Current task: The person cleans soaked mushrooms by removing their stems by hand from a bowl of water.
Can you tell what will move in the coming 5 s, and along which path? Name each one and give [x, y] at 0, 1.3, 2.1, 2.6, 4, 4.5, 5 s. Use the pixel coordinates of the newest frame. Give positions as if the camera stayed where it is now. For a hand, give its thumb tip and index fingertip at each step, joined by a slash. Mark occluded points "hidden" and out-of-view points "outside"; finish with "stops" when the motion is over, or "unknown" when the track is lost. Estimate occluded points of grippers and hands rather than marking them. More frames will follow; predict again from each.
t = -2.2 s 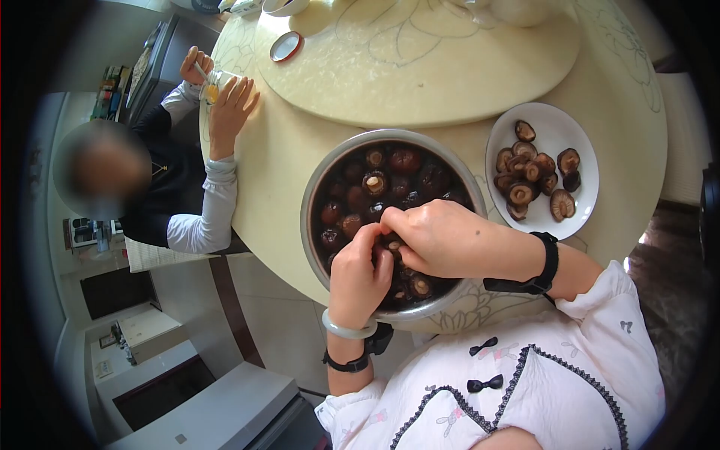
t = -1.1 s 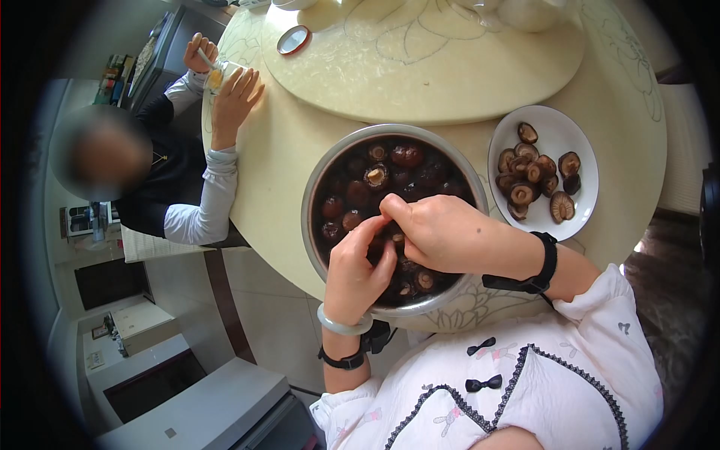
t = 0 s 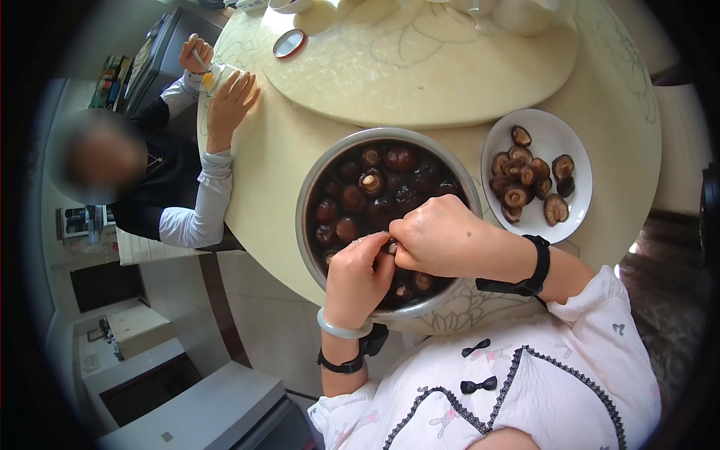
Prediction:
left hand: [385, 250]/[386, 235] [387, 246]/[379, 235] [379, 250]/[373, 230] [389, 253]/[385, 237] [377, 244]/[379, 222] [386, 244]/[377, 233] [385, 256]/[385, 242]
right hand: [404, 249]/[414, 241] [395, 244]/[402, 234] [390, 239]/[400, 236] [400, 242]/[400, 238] [392, 246]/[393, 228] [394, 251]/[396, 232] [394, 256]/[395, 243]

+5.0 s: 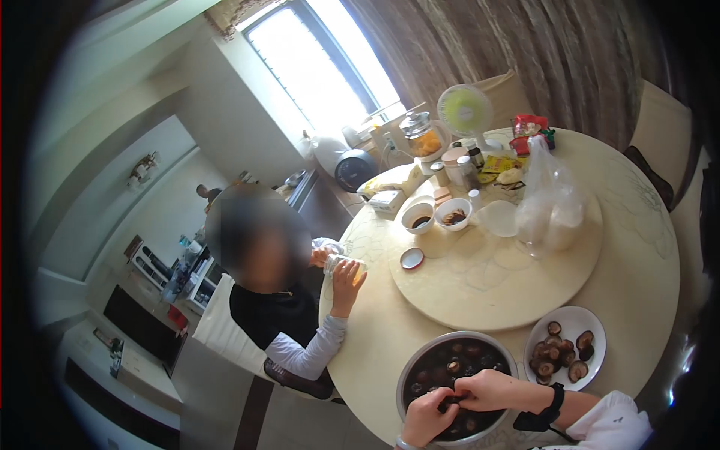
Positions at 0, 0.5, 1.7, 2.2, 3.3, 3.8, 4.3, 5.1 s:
dark soaked shiitake mushroom: [452, 402] [459, 394] [460, 396] [462, 388] [480, 390] [482, 390] [461, 384] [462, 383]
left hand: [453, 403]/[455, 394] [455, 399]/[453, 388] [458, 402]/[458, 392] [444, 401]/[429, 368] [442, 424]/[444, 403] [445, 417]/[447, 399] [446, 398]/[445, 387] [434, 385]/[433, 378]
right hand: [459, 404]/[460, 397] [463, 398]/[462, 390] [465, 394]/[464, 386] [465, 396]/[445, 359] [496, 396]/[484, 388] [492, 399]/[491, 395] [468, 393]/[456, 383] [464, 388]/[462, 379]

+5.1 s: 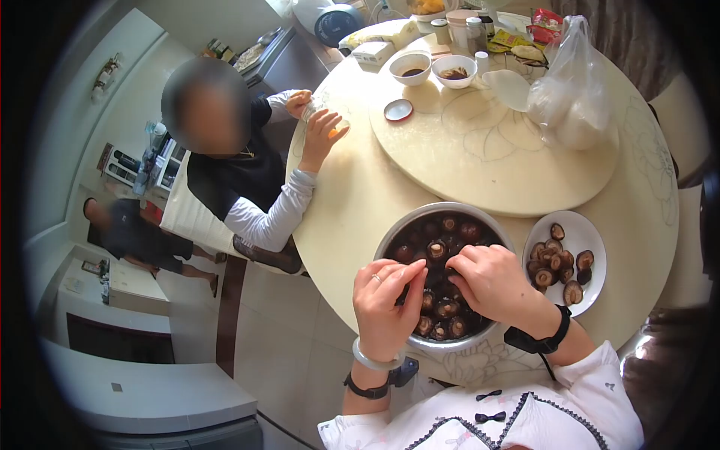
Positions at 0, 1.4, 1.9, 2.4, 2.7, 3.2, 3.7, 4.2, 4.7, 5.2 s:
dark soaked shiitake mushroom: [453, 273] [454, 276] [453, 277] [454, 273] [455, 273] [452, 270] [455, 271] [455, 268] [448, 275] [464, 262]
left hand: [422, 272]/[423, 263] [414, 256]/[402, 241] [401, 253]/[388, 239] [426, 265]/[415, 239] [427, 267]/[417, 242] [421, 266]/[414, 244] [399, 272]/[397, 260] [408, 262]/[400, 247] [430, 273]/[427, 265] [434, 283]/[430, 274]
right hand: [455, 280]/[454, 268] [452, 281]/[447, 268] [452, 281]/[450, 270] [451, 277]/[439, 222] [449, 278]/[442, 222] [448, 274]/[442, 223] [447, 274]/[441, 228] [449, 272]/[439, 232] [440, 278]/[441, 266] [453, 261]/[462, 254]

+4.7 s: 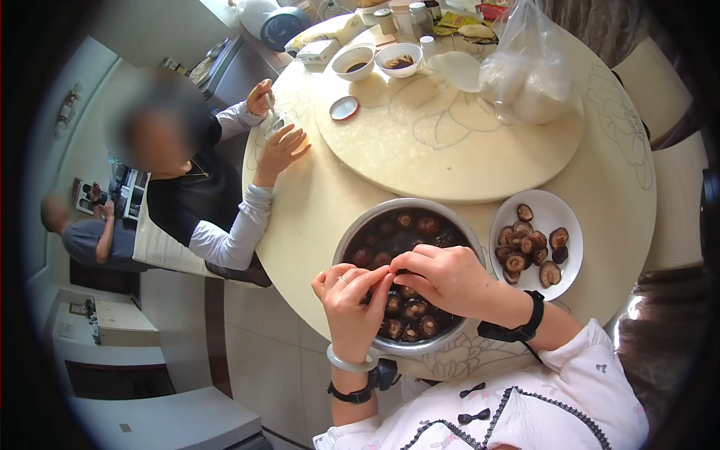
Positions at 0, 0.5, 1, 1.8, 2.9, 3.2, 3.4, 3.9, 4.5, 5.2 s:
dark soaked shiitake mushroom: [407, 278] [422, 262] [402, 281] [400, 280] [365, 292] [382, 291] [391, 286] [398, 282] [405, 283] [405, 284]
left hand: [389, 277]/[384, 270] [395, 287]/[389, 277] [403, 294]/[395, 269] [400, 292]/[392, 267] [364, 292]/[328, 256] [382, 294]/[353, 254] [390, 291]/[377, 274] [392, 281]/[390, 279] [400, 285]/[396, 281] [401, 287]/[398, 276]
right hand: [398, 282]/[398, 269] [410, 263]/[419, 254] [421, 291]/[410, 289] [402, 278]/[409, 274] [449, 264]/[431, 216] [409, 285]/[392, 242] [397, 295]/[391, 278] [400, 281]/[410, 279] [407, 281]/[410, 278] [407, 285]/[414, 280]

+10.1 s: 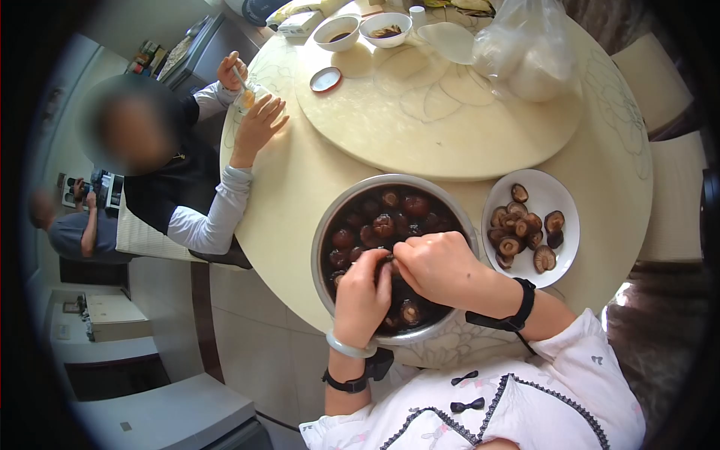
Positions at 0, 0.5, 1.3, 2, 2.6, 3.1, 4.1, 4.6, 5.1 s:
right hand: [401, 265]/[411, 263] [392, 266]/[400, 259] [395, 261]/[399, 263] [406, 258]/[402, 251] [395, 268]/[389, 258] [402, 261]/[405, 253] [388, 267]/[400, 263] [389, 256]/[402, 252] [393, 265]/[400, 261]

